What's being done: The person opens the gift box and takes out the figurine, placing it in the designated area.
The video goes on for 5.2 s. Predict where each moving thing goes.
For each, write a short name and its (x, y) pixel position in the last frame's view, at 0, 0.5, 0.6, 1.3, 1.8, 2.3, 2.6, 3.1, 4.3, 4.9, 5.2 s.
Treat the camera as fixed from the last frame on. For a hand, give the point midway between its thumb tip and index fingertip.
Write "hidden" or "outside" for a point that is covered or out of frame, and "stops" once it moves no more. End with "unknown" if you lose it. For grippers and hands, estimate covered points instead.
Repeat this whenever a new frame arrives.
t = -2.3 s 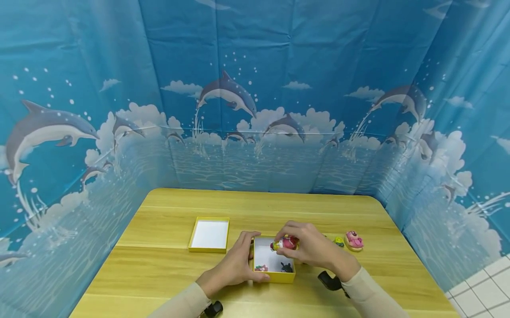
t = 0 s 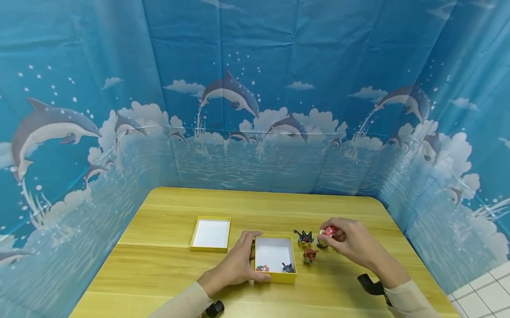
pink and white bear figurine: (329, 232) (337, 237) (337, 238) (334, 249) (330, 252) (329, 254) (329, 254) (329, 255) (328, 257) hidden hidden
right hand: (327, 235) (333, 239) (333, 240) (333, 252) (331, 257) (329, 258) (328, 257) (330, 258) (326, 247) (313, 248) (305, 250)

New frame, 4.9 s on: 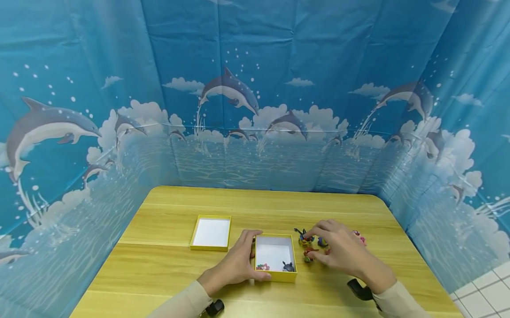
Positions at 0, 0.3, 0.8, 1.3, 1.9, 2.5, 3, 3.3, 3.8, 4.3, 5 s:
small dark gray and blue figurine: (288, 266) (288, 266) (288, 266) (288, 266) (285, 266) (284, 265) (282, 259) (282, 258) (281, 257) (280, 254) (285, 251)
right hand: (314, 247) (306, 249) (297, 255) (292, 264) (287, 262) (284, 264) (284, 268) (284, 268) (283, 267) (283, 260) (287, 252)

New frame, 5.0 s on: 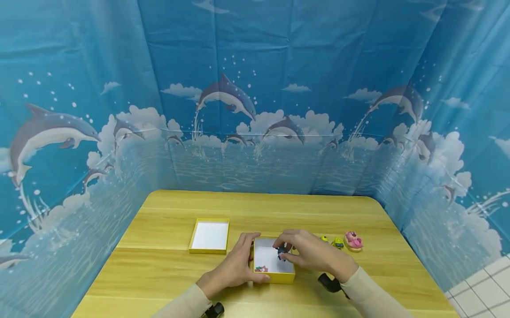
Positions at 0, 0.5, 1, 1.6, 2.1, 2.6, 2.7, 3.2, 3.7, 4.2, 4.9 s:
small dark gray and blue figurine: (283, 253) (289, 249) (299, 248) (313, 244) (326, 242) (336, 241) (338, 240) (345, 243) (346, 250) (346, 255) (344, 259)
right hand: (285, 253) (291, 249) (302, 248) (316, 242) (329, 240) (340, 240) (342, 239) (349, 242) (350, 251) (349, 257) (348, 261)

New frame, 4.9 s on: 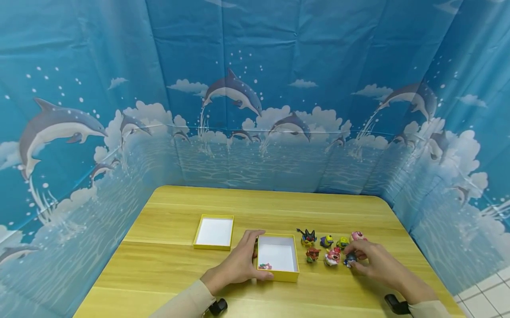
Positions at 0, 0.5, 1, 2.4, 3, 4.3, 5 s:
tiny pink figurine with green detail: (265, 266) (265, 266) (265, 266) (267, 263) (268, 260) (271, 254) (281, 247)
right hand: (354, 262) (354, 259) (352, 249) (273, 269) (277, 261) (275, 256) (286, 250)

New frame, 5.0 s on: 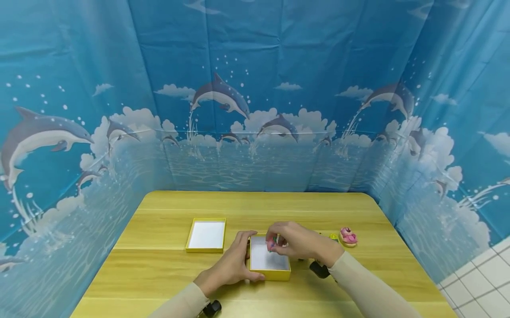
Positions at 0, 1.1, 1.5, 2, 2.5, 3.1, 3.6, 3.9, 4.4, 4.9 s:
tiny pink figurine with green detail: (272, 246) (330, 237) (350, 240) (358, 246) (358, 253) stops
right hand: (277, 248) (334, 241) (355, 241) (362, 249) (362, 255) (360, 255) stops

